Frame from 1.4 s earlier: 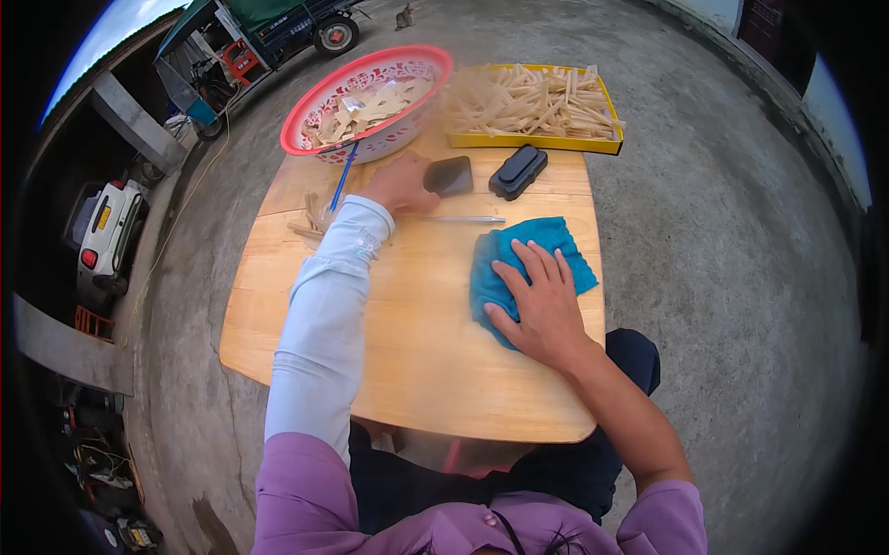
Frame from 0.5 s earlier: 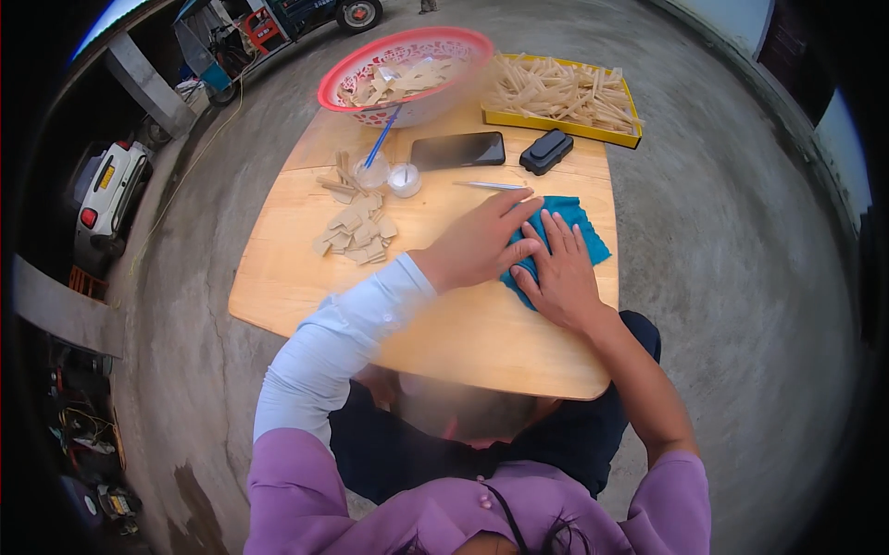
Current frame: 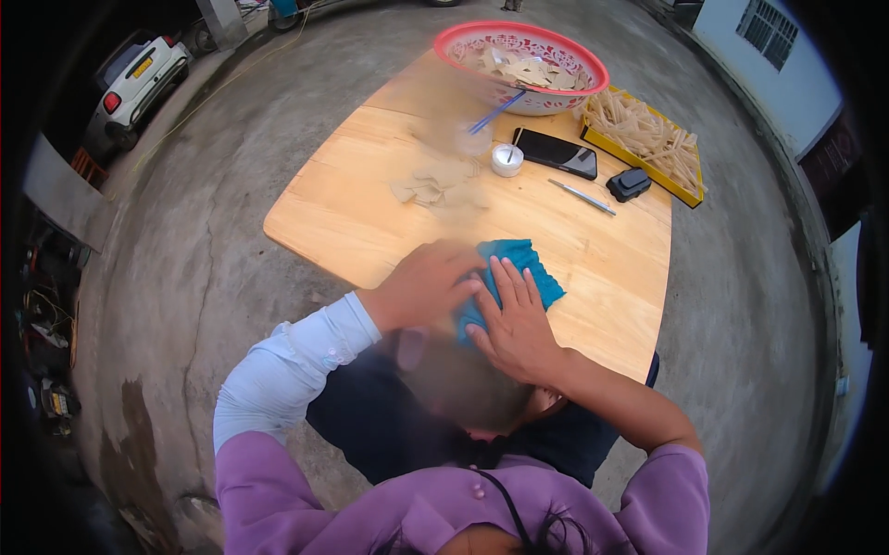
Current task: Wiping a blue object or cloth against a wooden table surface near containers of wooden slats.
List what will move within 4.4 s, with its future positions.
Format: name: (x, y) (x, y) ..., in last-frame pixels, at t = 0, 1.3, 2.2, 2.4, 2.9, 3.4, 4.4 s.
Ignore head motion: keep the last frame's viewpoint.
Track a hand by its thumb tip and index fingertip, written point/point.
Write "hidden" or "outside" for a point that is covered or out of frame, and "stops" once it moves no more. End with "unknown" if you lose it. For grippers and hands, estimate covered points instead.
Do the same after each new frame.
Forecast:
blue cloth: (506, 283) (570, 321) (540, 324) (587, 271) (515, 296) (620, 252) (619, 299)
left hand: (476, 287)/(480, 260) (551, 366)/(554, 302) (530, 362)/(522, 299) (563, 306)/(568, 249) (496, 331)/(490, 273) (611, 268)/(615, 227) (600, 317)/(615, 276)
right hand: (472, 328)/(478, 279) (540, 360)/(539, 318) (533, 367)/(520, 329) (575, 303)/(574, 259) (503, 336)/(508, 291) (623, 256)/(624, 230) (612, 320)/(624, 285)

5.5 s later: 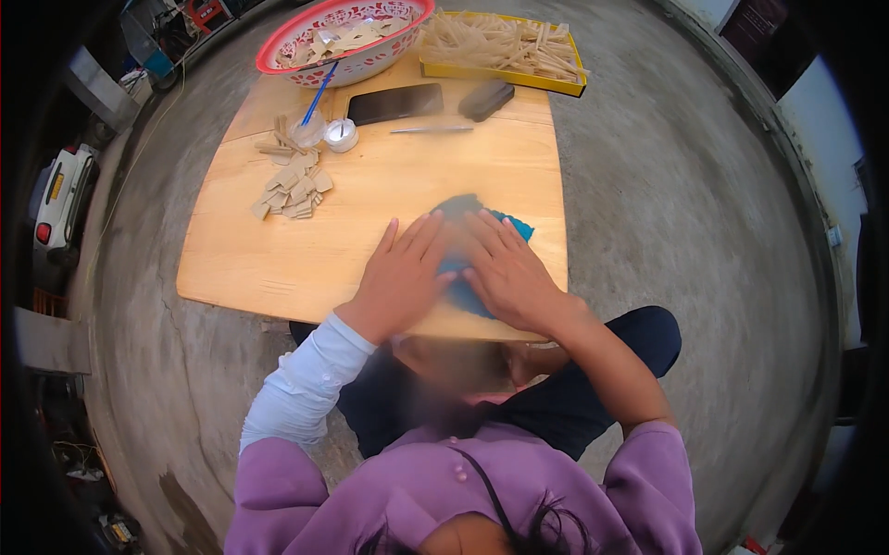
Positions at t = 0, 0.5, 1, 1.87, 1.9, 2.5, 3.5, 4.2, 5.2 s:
blue cloth: (468, 251) (462, 224) (465, 225) (398, 224) (392, 243) (412, 148) (470, 294) (493, 262) (522, 273)
slim silver craft knife: (433, 130) (441, 134) (460, 108) (448, 111) stops
left hand: (446, 274)/(447, 225) (440, 248)/(435, 203) (440, 249)/(436, 205) (406, 251)/(390, 211) (407, 280)/(387, 234) (419, 184)/(408, 150) (466, 336)/(449, 274) (485, 298)/(482, 239) (507, 306)/(517, 253)
right hand: (470, 273)/(461, 226) (464, 141)/(463, 138) (466, 113)/(477, 113) (411, 254)/(393, 219) (413, 280)/(394, 244) (423, 169)/(412, 144) (468, 327)/(461, 281) (495, 282)/(497, 241) (527, 298)/(528, 258)

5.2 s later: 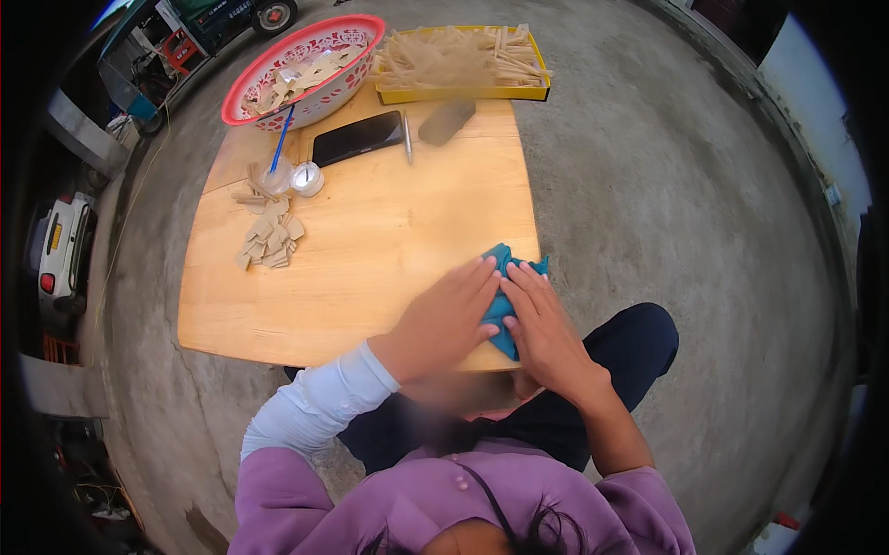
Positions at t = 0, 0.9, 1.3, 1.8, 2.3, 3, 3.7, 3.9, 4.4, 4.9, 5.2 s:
blue cloth: (501, 296) (498, 278) (449, 285) (431, 269) (451, 247) (424, 334) (302, 327) (372, 345) (509, 317) (294, 307) (323, 334)
left hand: (491, 330)/(495, 275) (466, 288)/(473, 252) (417, 257)/(420, 249) (394, 245)/(395, 214) (441, 269)/(436, 222) (418, 358)/(409, 306) (291, 339)/(271, 310) (361, 362)/(337, 321) (514, 347)/(514, 292) (285, 323)/(267, 294) (314, 352)/(290, 320)
right hand: (510, 321)/(506, 280) (517, 280)/(514, 253) (469, 270)/(465, 257) (500, 220)/(481, 239) (450, 259)/(440, 215) (441, 356)/(420, 310) (309, 345)/(289, 312) (386, 374)/(363, 335) (528, 349)/(523, 302) (301, 322)/(282, 289) (336, 357)/(311, 321)

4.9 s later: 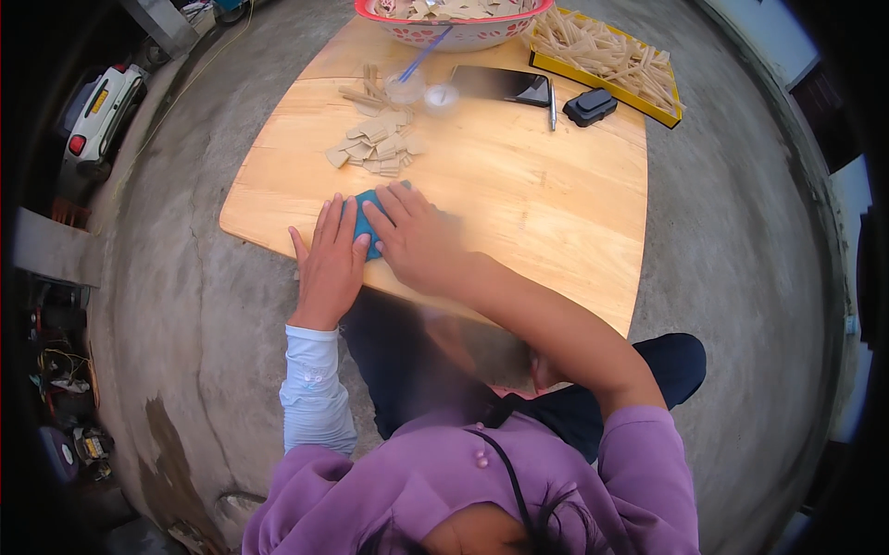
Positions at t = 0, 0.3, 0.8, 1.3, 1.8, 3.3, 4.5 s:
blue cloth: (378, 225) (405, 263) (600, 253) (490, 189) (496, 280) (582, 169) (595, 227)
left hand: (361, 238)/(350, 202) (387, 278)/(370, 236) (592, 270)/(600, 226) (469, 197)/(466, 157) (484, 298)/(478, 248) (575, 178)/(575, 149) (579, 239)/(594, 209)
right hand: (381, 243)/(371, 202) (411, 291)/(397, 245) (608, 284)/(614, 242) (494, 204)/(484, 165) (508, 311)/(500, 261) (591, 185)/(592, 153) (601, 259)/(610, 222)

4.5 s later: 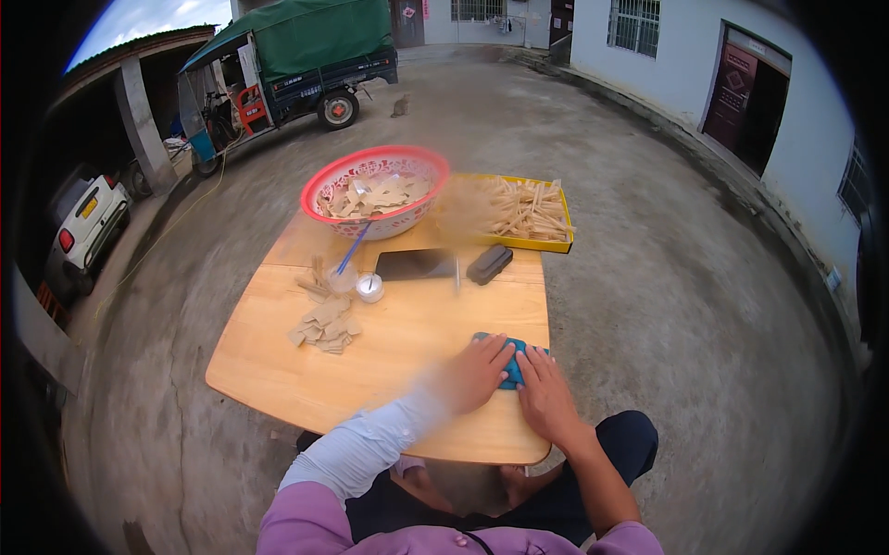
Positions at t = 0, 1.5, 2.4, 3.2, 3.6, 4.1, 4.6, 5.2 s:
blue cloth: (511, 362) (415, 352) (434, 381) (432, 338) (406, 408) (425, 332) (424, 332) (430, 410)
left hand: (501, 376)/(508, 347) (402, 361)/(403, 329) (401, 357)/(402, 338) (426, 346)/(422, 313) (408, 429)/(391, 386) (430, 327)/(423, 300) (429, 341)/(423, 312) (432, 428)/(419, 381)
right hand: (523, 386)/(521, 355) (435, 363)/(424, 334) (468, 341)/(471, 325) (433, 339)/(429, 315) (413, 419)/(403, 383) (425, 327)/(413, 304) (431, 336)/(422, 314) (441, 419)/(431, 384)

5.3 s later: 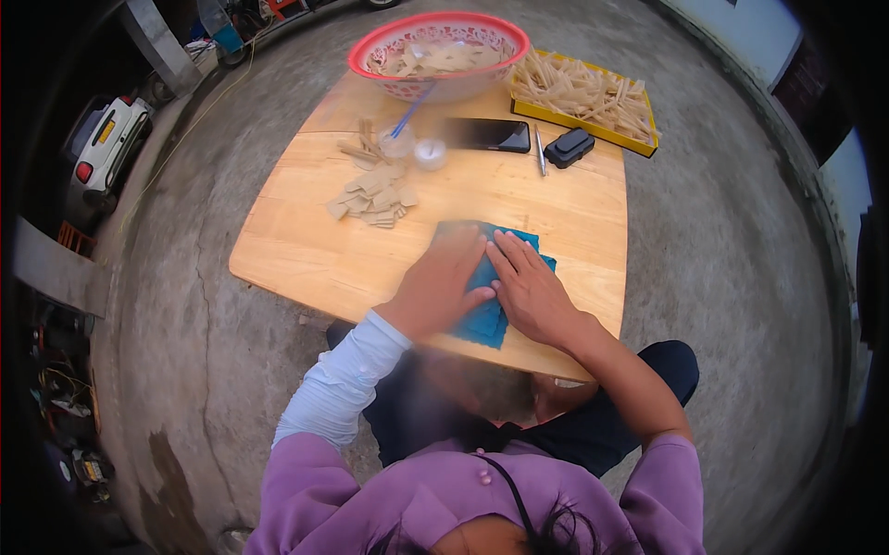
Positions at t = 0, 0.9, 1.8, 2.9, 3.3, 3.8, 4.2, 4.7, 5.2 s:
blue cloth: (486, 279) (429, 306) (550, 312) (555, 309) (585, 212) (583, 303) (573, 334) (587, 217) (563, 291)
left hand: (486, 292)/(480, 240) (432, 326)/(422, 277) (555, 332)/(558, 285) (552, 322)/(555, 272) (599, 208)/(593, 182) (581, 317)/(596, 276) (565, 359)/(585, 313) (602, 210)/(598, 188) (550, 304)/(563, 261)
right hand: (499, 282)/(493, 241) (445, 332)/(436, 286) (569, 330)/(568, 296) (565, 320)/(566, 281) (603, 207)/(599, 185) (592, 316)/(605, 284) (586, 354)/(595, 320) (607, 209)/(603, 186) (571, 302)/(573, 272)

